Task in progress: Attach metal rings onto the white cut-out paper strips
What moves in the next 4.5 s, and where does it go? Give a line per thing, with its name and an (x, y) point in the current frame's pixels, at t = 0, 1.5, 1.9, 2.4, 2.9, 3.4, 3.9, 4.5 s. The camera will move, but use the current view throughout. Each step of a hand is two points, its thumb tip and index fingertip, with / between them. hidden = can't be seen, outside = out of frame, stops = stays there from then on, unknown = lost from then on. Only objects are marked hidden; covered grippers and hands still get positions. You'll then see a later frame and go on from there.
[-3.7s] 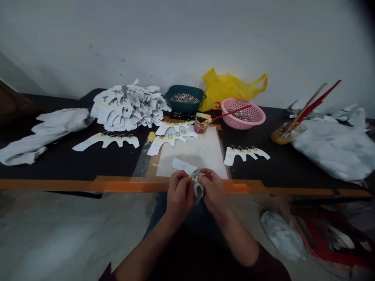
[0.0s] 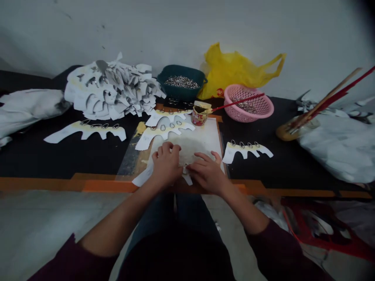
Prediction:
left hand: (179, 165)/(179, 150) (180, 171)/(188, 169) (182, 174)/(188, 173) (182, 177)/(189, 175) (186, 171)/(186, 175) (185, 172)/(187, 173) (184, 174)/(186, 175) (181, 187)/(184, 178)
right hand: (193, 172)/(188, 169) (196, 168)/(189, 171) (195, 168)/(190, 173) (193, 170)/(189, 174) (195, 170)/(192, 176) (196, 175)/(193, 180) (196, 176)/(191, 179) (197, 166)/(194, 163)

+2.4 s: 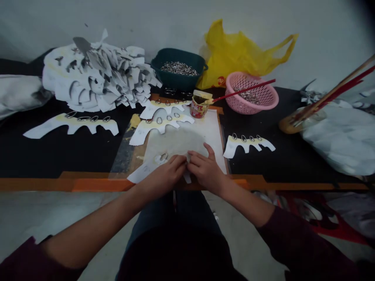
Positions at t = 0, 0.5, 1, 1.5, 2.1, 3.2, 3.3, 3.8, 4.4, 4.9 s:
white cut-out paper strip with metal rings: (166, 162) (167, 163) (166, 163) (166, 164) (170, 165) (160, 177) (164, 183) (166, 179) (172, 183) (177, 195)
left hand: (181, 173)/(188, 171) (185, 168)/(184, 172) (183, 168)/(185, 169) (182, 170)/(185, 171) (179, 184)/(182, 175) (169, 187)/(160, 171) (169, 187)/(159, 173) (172, 186)/(163, 172) (177, 194)/(173, 181) (185, 182)/(181, 189)
right hand: (192, 166)/(188, 170) (195, 166)/(191, 172) (195, 171)/(193, 176) (196, 172)/(190, 175) (196, 162)/(193, 159) (188, 168)/(183, 168) (204, 154)/(196, 161) (184, 186)/(181, 171) (193, 185)/(185, 175) (193, 183)/(186, 184)

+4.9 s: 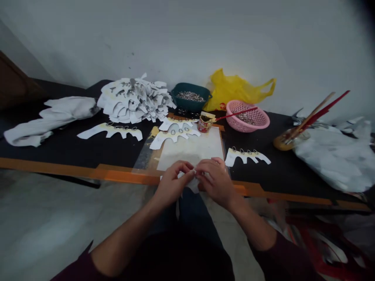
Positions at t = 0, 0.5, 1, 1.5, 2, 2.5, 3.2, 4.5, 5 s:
white cut-out paper strip with metal rings: (187, 181) (186, 196) (183, 207) (186, 194) (187, 191) (187, 188) (185, 174) (179, 175) (178, 180)
left hand: (194, 171)/(190, 178) (197, 178)/(190, 178) (191, 186)/(188, 187) (189, 183)/(190, 185) (188, 182)/(188, 184) (189, 180)/(189, 180) (194, 181)/(190, 175) (182, 176)/(180, 171) (193, 189)/(186, 177)
right hand: (199, 173)/(194, 173) (201, 183)/(194, 181) (197, 186)/(194, 188) (197, 181)/(191, 178) (195, 178)/(190, 178) (197, 181)/(187, 172) (196, 180)/(196, 168) (196, 182)/(197, 180) (195, 188)/(194, 185)

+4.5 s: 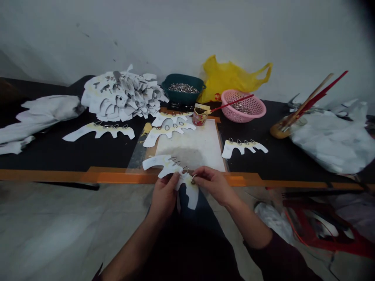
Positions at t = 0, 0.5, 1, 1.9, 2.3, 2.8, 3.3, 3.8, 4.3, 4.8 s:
white cut-out paper strip with metal rings: (175, 172) (175, 177) (175, 177) (175, 176) (177, 177) (178, 174) (179, 168) (182, 174) (184, 168) (192, 171)
left hand: (179, 173)/(176, 168) (191, 185)/(184, 173) (190, 185)/(183, 174) (192, 184)/(186, 177) (194, 181)/(187, 174) (194, 177)/(187, 172) (189, 181)/(186, 169) (201, 165)/(198, 167) (198, 151)/(194, 155) (200, 155)/(197, 160)
right hand: (194, 178)/(194, 176) (193, 184)/(192, 181) (194, 183)/(190, 182) (194, 182)/(193, 182) (204, 182)/(202, 176) (199, 177)/(193, 175) (205, 168)/(203, 169) (205, 166)/(202, 168) (202, 164)/(197, 162) (208, 163)/(205, 161)

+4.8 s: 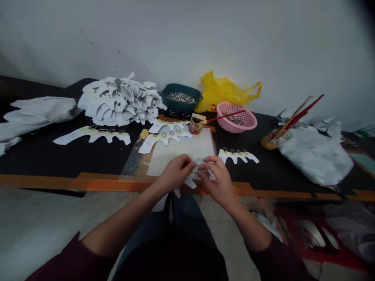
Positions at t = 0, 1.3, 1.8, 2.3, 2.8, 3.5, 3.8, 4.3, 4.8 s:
white cut-out paper strip with metal rings: (187, 180) (187, 184) (185, 186) (183, 189) (184, 191) (186, 195) (187, 196) (179, 181) (176, 173)
left hand: (196, 164)/(193, 169) (193, 173)/(190, 173) (189, 173)/(187, 173) (187, 174)/(185, 175) (188, 177)/(186, 177) (189, 180)/(187, 182) (188, 181)/(187, 183) (187, 175)/(186, 167) (186, 186)/(188, 183)
right hand: (204, 173)/(201, 170) (196, 175)/(196, 178) (193, 174)/(193, 176) (191, 178)/(192, 176) (193, 181)/(192, 182) (195, 180)/(193, 182) (194, 181)/(192, 183) (193, 176)/(199, 173) (195, 186)/(200, 186)

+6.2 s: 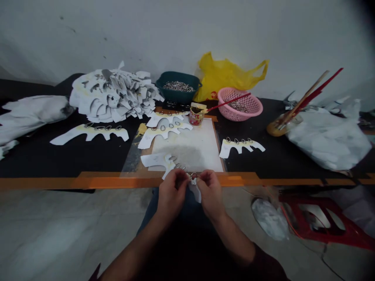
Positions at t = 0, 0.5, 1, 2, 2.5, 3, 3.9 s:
left hand: (188, 180)/(186, 176) (185, 178)/(184, 175) (186, 175)/(192, 167) (192, 163)/(192, 166) (191, 162)/(190, 149) (187, 152)/(189, 143) (194, 166)/(197, 167)
right hand: (197, 178)/(201, 176) (196, 179)/(202, 175) (198, 178)/(202, 173) (203, 167)/(200, 165) (202, 166)/(194, 164) (201, 166)/(193, 167) (202, 166)/(196, 166)

